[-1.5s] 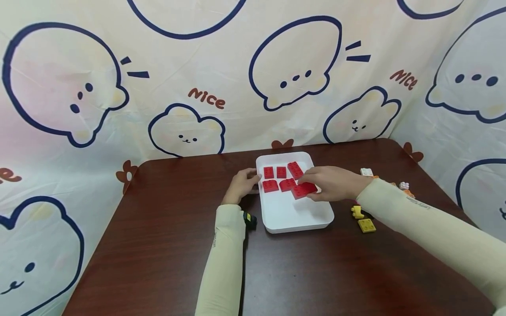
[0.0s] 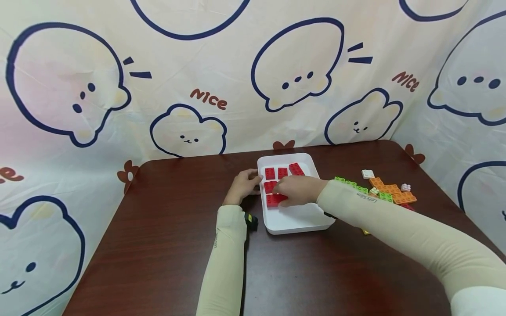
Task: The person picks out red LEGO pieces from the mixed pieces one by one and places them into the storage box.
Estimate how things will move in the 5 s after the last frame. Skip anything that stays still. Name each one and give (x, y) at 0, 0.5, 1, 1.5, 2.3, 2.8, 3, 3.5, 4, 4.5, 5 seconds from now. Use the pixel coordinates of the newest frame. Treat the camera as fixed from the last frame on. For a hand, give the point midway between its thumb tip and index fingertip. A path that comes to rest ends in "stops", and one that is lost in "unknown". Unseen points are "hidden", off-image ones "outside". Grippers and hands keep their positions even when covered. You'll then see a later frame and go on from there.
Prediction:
right hand: (272, 203) (271, 205) (270, 206) (271, 204) (286, 191) (302, 188) (309, 186) (324, 184) (340, 184) (353, 187) (365, 194)

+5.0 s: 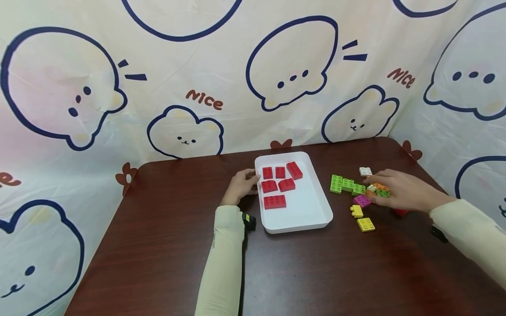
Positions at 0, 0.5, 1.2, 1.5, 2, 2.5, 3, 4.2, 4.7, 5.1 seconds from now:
red rounded LEGO piece: (401, 211) (401, 211) (401, 211) (401, 207) (400, 208) (399, 208) (395, 203) (366, 195) (353, 191) (340, 190)
right hand: (362, 192) (378, 202) (387, 211) (388, 213) (390, 213) (387, 213) (384, 209) (360, 201) (346, 197) (334, 195)

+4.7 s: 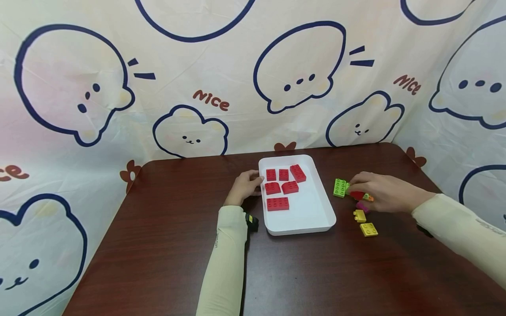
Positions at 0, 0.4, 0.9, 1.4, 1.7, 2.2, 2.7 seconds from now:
red rounded LEGO piece: (358, 195) (345, 193) (331, 192) (318, 194) (313, 195) (305, 200) (306, 200)
right hand: (349, 200) (338, 199) (322, 198) (310, 199) (305, 201) (298, 207) (299, 207)

